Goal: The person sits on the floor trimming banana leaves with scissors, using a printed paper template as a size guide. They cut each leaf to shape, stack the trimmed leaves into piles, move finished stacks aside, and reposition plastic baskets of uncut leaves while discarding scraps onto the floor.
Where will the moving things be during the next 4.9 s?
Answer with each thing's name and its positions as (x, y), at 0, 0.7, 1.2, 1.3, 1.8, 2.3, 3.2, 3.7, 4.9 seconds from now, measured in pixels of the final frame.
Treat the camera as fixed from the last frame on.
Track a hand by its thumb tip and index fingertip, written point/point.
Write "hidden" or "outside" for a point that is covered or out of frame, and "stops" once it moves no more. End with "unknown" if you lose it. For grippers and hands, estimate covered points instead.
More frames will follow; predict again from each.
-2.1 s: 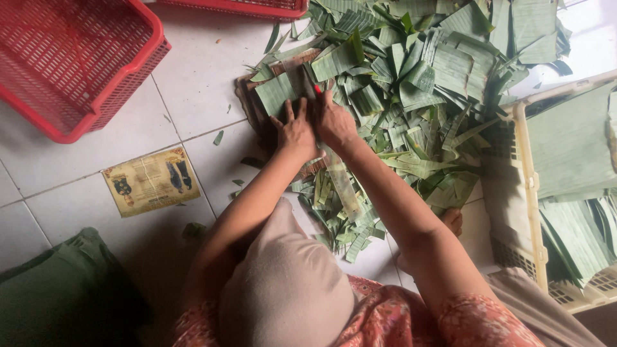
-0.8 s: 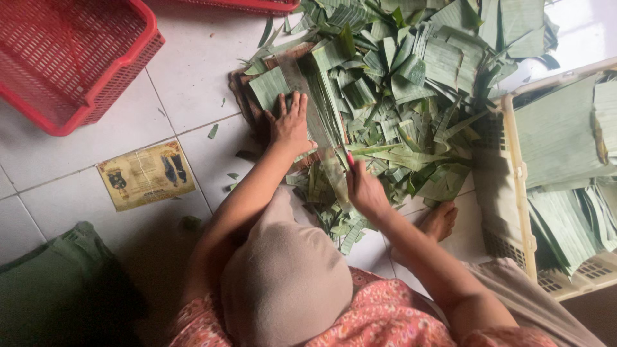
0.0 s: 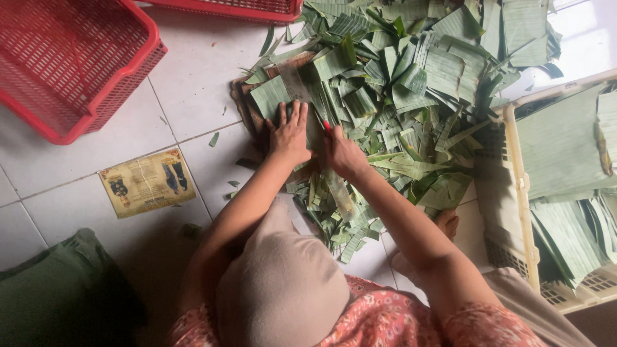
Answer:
red utility knife: (326, 125) (323, 95) (366, 142) (348, 163) (324, 176) (336, 145) (336, 100) (335, 102) (286, 107)
long metal ruler: (319, 143) (319, 143) (319, 145) (318, 147) (291, 157) (292, 154) (291, 154) (292, 154) (293, 162)
small bundle of rectangular banana leaf pieces: (278, 100) (280, 101) (276, 105) (274, 106) (284, 125) (287, 117) (290, 117) (290, 117) (286, 104)
left hand: (313, 156)/(303, 102) (317, 156)/(305, 102) (313, 158)/(301, 104) (313, 159)/(300, 104) (286, 148)/(257, 106) (284, 154)/(274, 119) (288, 172)/(274, 118) (288, 170)/(275, 116) (288, 163)/(272, 117)
right hand: (328, 136)/(336, 132) (335, 105)/(342, 100) (352, 157)/(357, 144) (338, 178)/(342, 164) (310, 199)/(308, 184) (309, 163)/(320, 155) (312, 129)/(324, 118) (311, 128)/(324, 118) (277, 128)/(286, 122)

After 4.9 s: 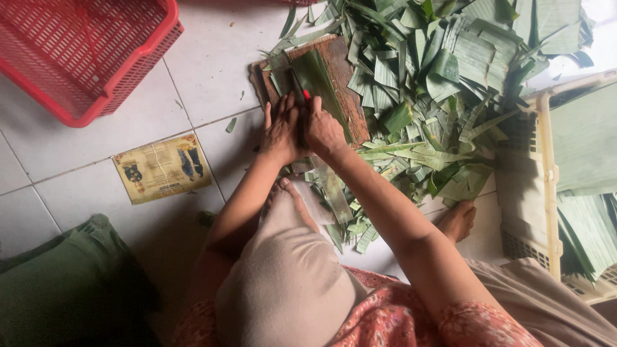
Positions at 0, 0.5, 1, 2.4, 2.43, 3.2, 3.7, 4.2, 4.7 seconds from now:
red utility knife: (305, 93) (301, 89) (321, 137) (411, 132) (411, 132) (411, 132) (411, 132) (411, 132) (403, 119)
long metal ruler: (312, 149) (311, 149) (310, 141) (313, 141) (312, 141) (318, 138) stops
small bundle of rectangular banana leaf pieces: (316, 89) (315, 85) (319, 100) (315, 87) (315, 87) outside outside outside outside
left hand: (316, 150)/(301, 102) (313, 151)/(301, 102) (313, 154)/(299, 104) (311, 148)/(297, 98) (311, 148)/(297, 97) (313, 144)/(297, 91) (313, 122)/(297, 70) (322, 115)/(305, 63) (333, 136)/(318, 87)
right hand: (306, 114)/(315, 107) (300, 105)/(311, 104) (321, 157)/(333, 152) (323, 104)/(337, 88) (324, 103)/(337, 88) outside outside outside (417, 152)/(432, 132)

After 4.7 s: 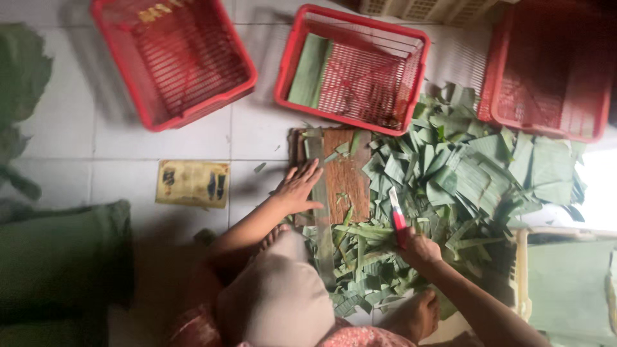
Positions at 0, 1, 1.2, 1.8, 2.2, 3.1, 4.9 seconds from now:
red utility knife: (398, 217) (463, 31) outside outside hidden hidden outside
left hand: (321, 208)/(321, 167) (342, 208)/(329, 206) unknown
right hand: (391, 248)/(410, 235) outside unknown

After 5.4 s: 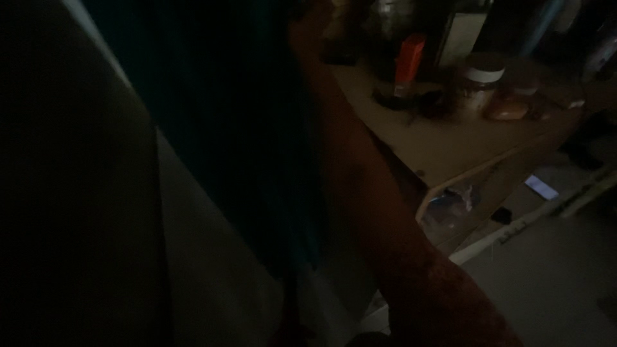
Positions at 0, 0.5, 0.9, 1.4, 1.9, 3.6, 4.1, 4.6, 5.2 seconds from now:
red utility knife: outside outside (433, 340) outside outside hidden hidden hidden hidden
left hand: (310, 306)/(304, 303) (310, 304)/(308, 291) outside/(451, 329) outside unknown

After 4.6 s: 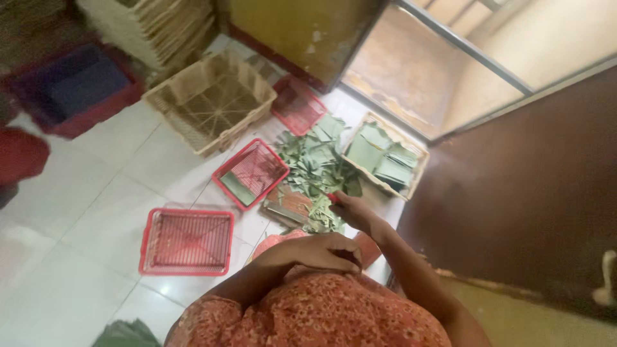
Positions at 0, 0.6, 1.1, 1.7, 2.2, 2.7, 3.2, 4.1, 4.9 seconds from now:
red utility knife: (333, 198) hidden hidden (278, 182) (258, 187) (254, 241) (249, 234) stops
left hand: (348, 271)/(349, 269) (341, 212)/(341, 220) (367, 231)/(371, 239) (302, 242)/(296, 250) (276, 287)/(275, 290) outside outside outside outside
right hand: (330, 209)/(336, 205) (366, 170)/(366, 167) (368, 196)/(367, 195) (278, 187)/(274, 182) (262, 193)/(258, 187) (258, 241)/(250, 237) (266, 234)/(253, 233) (287, 236)/(279, 233) (288, 237)/(277, 234)

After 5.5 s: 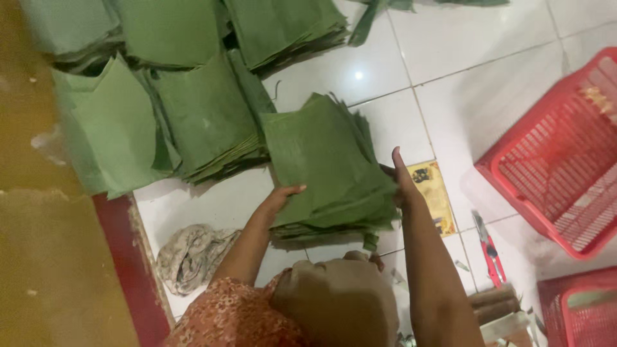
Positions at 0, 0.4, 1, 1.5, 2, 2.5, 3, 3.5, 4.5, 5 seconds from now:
stack of large banana leaf sheets: (328, 169) (346, 149) (345, 145) (361, 133) (388, 110) stops
stack of large banana leaf sheets: (207, 120) (207, 120) (207, 120) (207, 120) (207, 120) (212, 118) (205, 121) (314, 144) outside (427, 269)
left hand: (306, 184)/(308, 181) (313, 184)/(303, 160) (318, 169)/(312, 159) (245, 196)/(233, 195) (236, 196)/(210, 195) (238, 198)/(216, 198) (233, 195)/(208, 195) (224, 192)/(194, 188) (486, 322)/(493, 332) (402, 220)/(399, 219)
right hand: (394, 145)/(362, 162) (369, 179)/(375, 164) (359, 175)/(369, 166) (378, 162)/(395, 154) (328, 101)/(356, 79) (251, 129)/(283, 110) (247, 128)/(258, 111) (352, 183)/(380, 157) outside (411, 272)/(428, 278)

